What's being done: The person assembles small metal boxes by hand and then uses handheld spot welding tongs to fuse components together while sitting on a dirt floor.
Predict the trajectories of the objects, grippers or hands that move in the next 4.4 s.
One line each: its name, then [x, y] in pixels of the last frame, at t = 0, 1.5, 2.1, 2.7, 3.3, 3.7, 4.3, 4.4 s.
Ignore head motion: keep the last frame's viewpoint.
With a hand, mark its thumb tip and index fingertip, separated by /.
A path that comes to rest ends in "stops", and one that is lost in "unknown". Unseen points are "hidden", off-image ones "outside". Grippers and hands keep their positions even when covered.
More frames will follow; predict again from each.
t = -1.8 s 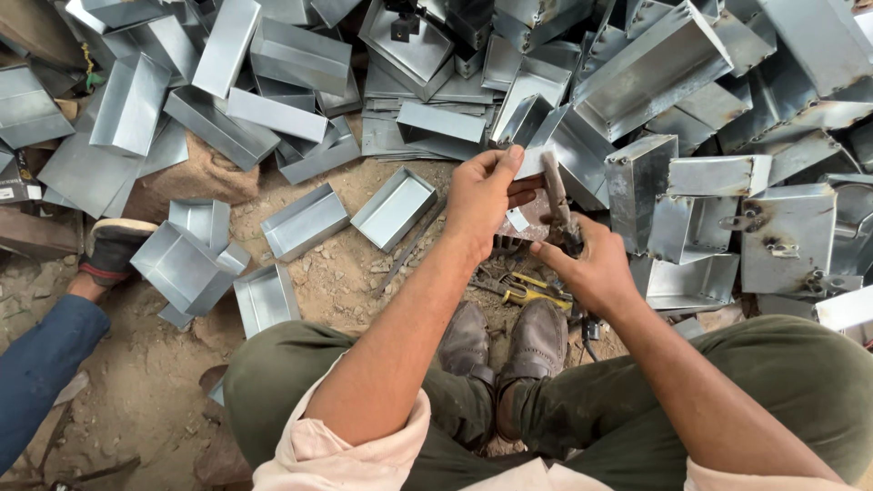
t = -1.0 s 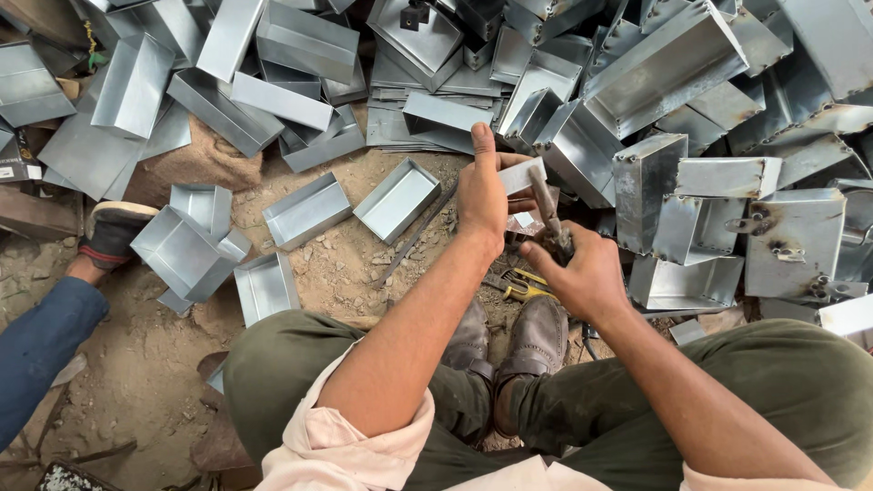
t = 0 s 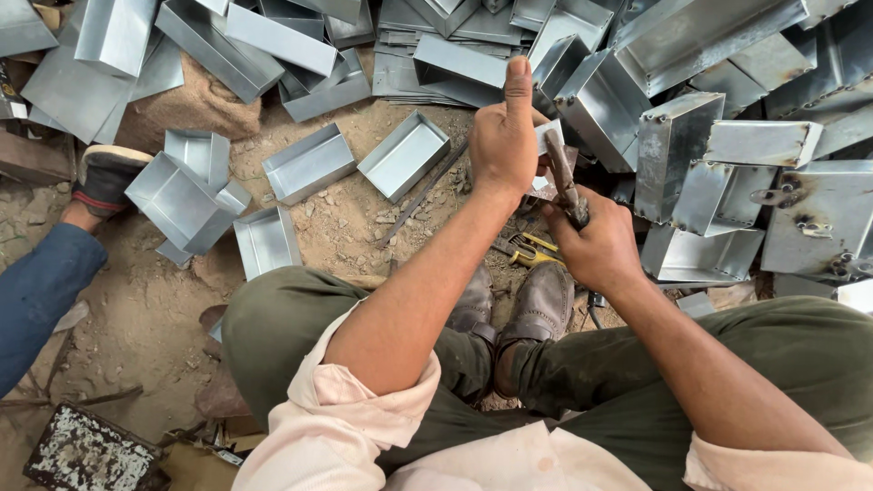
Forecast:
tin snips with black handles: [574, 205] [600, 188] [598, 186] [600, 192] [593, 192] [573, 211] [567, 212] [565, 212]
small galvanized metal tab with a hole: [546, 138] [571, 121] [568, 119] [573, 128] [570, 126] [543, 143] stops
left hand: [518, 67]/[552, 135] [575, 121]/[576, 119] [572, 116]/[574, 112] [576, 128]/[576, 125] [564, 106]/[568, 121] [504, 71]/[548, 135] [509, 84]/[539, 128] [508, 86]/[538, 126]
right hand: [546, 208]/[560, 210] [581, 202]/[582, 183] [579, 197]/[584, 176] [580, 202]/[584, 183] [561, 209]/[576, 194] [532, 230]/[557, 212] [537, 215]/[549, 222] [537, 218]/[550, 225]

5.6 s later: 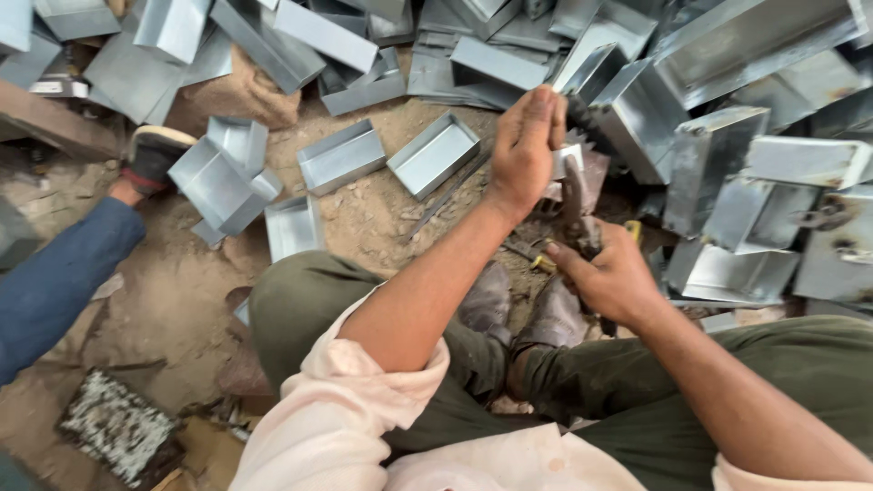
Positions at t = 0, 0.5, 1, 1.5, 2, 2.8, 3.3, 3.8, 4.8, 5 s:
tin snips with black handles: [584, 232] [646, 203] [630, 228] [509, 271] [487, 254] stops
small galvanized metal tab with a hole: [566, 161] [609, 140] [593, 110] [574, 103] [551, 146] [579, 158] [580, 155] [572, 167] [578, 155] [578, 154]
small galvanized metal tab with a hole: [595, 184] [595, 184] [595, 184] [595, 184] [605, 161] [600, 129] [603, 127] [617, 146] [613, 137] [613, 136]
left hand: [542, 90]/[557, 129] [602, 138]/[597, 137] [577, 117]/[582, 111] [565, 108]/[572, 105] [547, 148]/[548, 143] [572, 166]/[568, 165] [581, 170]/[575, 166] [589, 172]/[584, 163] [564, 170]/[576, 144] [563, 171]/[576, 142]
right hand: [550, 251]/[564, 260] [615, 214]/[619, 226] [603, 237]/[608, 232] [492, 282]/[503, 260] [597, 173]/[605, 158] [590, 159]/[598, 148] [582, 176]/[593, 159] [585, 175]/[594, 163] [594, 188]/[612, 146] [597, 187]/[617, 143]

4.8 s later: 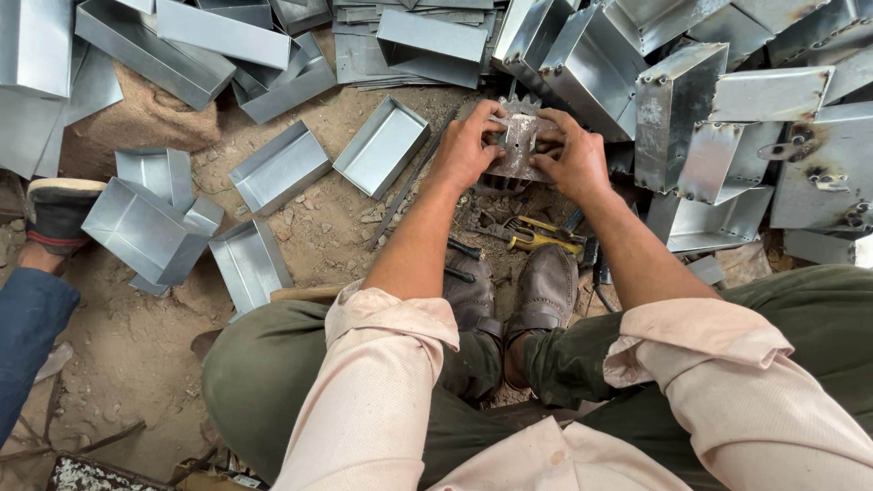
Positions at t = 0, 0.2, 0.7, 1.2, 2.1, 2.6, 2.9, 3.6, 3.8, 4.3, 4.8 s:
small galvanized metal tab with a hole: [529, 130] [529, 129] [530, 129] [531, 129] [532, 128] [532, 130] [535, 131] [548, 131] stops
right hand: [532, 160]/[540, 114] [535, 159]/[544, 109] [537, 156]/[545, 108] [536, 156]/[546, 108] [535, 158]/[547, 110] [536, 159]/[548, 112] [537, 163]/[552, 113] [545, 163]/[561, 116] stops

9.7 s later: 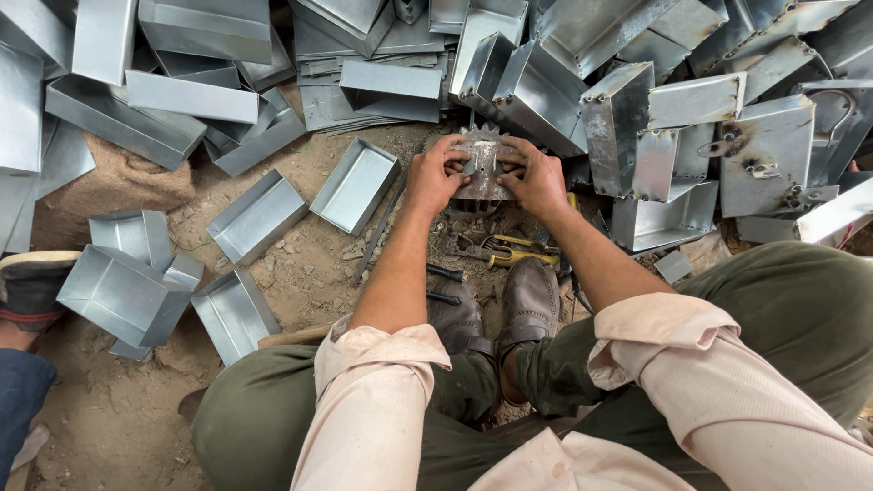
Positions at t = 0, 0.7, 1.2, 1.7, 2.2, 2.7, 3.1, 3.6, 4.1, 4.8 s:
small galvanized metal tab with a hole: [473, 150] [474, 151] [473, 152] [475, 155] [480, 149] [483, 149] [483, 147] [482, 152] [487, 162] [491, 167]
small galvanized metal tab with a hole: [491, 151] [491, 152] [490, 152] [493, 151] [489, 160] [489, 162] [489, 160] [488, 164] [495, 168] [499, 172]
left hand: [464, 175]/[466, 139] [464, 175]/[467, 142] [466, 176]/[471, 142] [488, 164]/[478, 156] [489, 178]/[487, 146] [494, 176]/[496, 145] [493, 176]/[496, 148] [491, 176]/[494, 149] [495, 177]/[495, 158] [494, 178]/[497, 155]
right hand: [500, 179]/[503, 140] [499, 179]/[503, 141] [499, 177]/[502, 136] [502, 178]/[503, 138] [493, 178]/[498, 135] [498, 173]/[506, 133] [498, 174]/[506, 132] [500, 176]/[506, 135] [528, 146]/[519, 122] outside

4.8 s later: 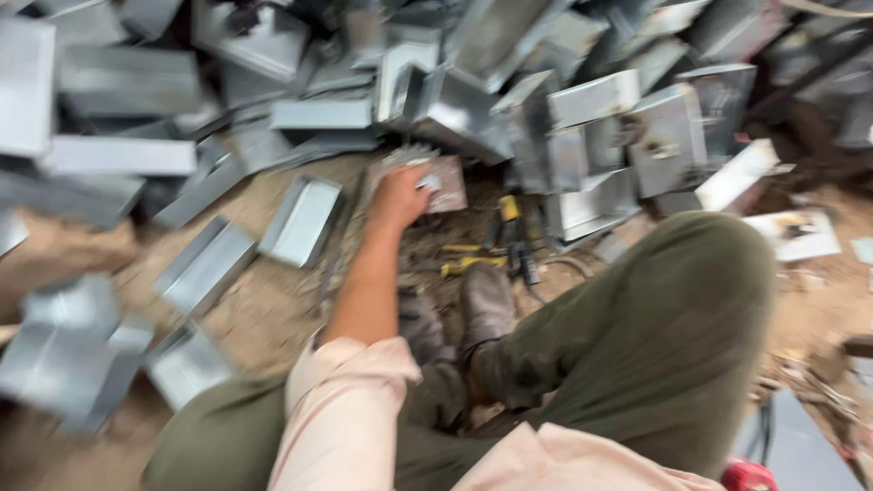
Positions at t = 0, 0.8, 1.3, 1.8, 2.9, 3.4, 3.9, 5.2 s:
small galvanized metal tab with a hole: [424, 180] [420, 185] [421, 179] [406, 173] [406, 176] [402, 173] [406, 172] [414, 172]
small galvanized metal tab with a hole: [432, 184] [430, 186] [429, 182] [415, 176] [414, 179] [411, 174] [416, 175] [423, 173]
black metal latch bracket: hidden hidden hidden hidden [510, 203] [501, 235] [504, 232] [727, 147]
left hand: [429, 190]/[428, 169] [427, 196]/[425, 173] [427, 185]/[424, 162] [415, 184]/[412, 161] [413, 187]/[409, 162] [412, 183]/[408, 160] [415, 184]/[413, 163] [418, 185]/[416, 167]
right hand: [752, 157]/[754, 115] outside [710, 214]/[721, 178] [608, 201]/[614, 160] [492, 200]/[491, 190] [483, 245]/[483, 215] [492, 242]/[474, 205] [673, 194]/[678, 133]

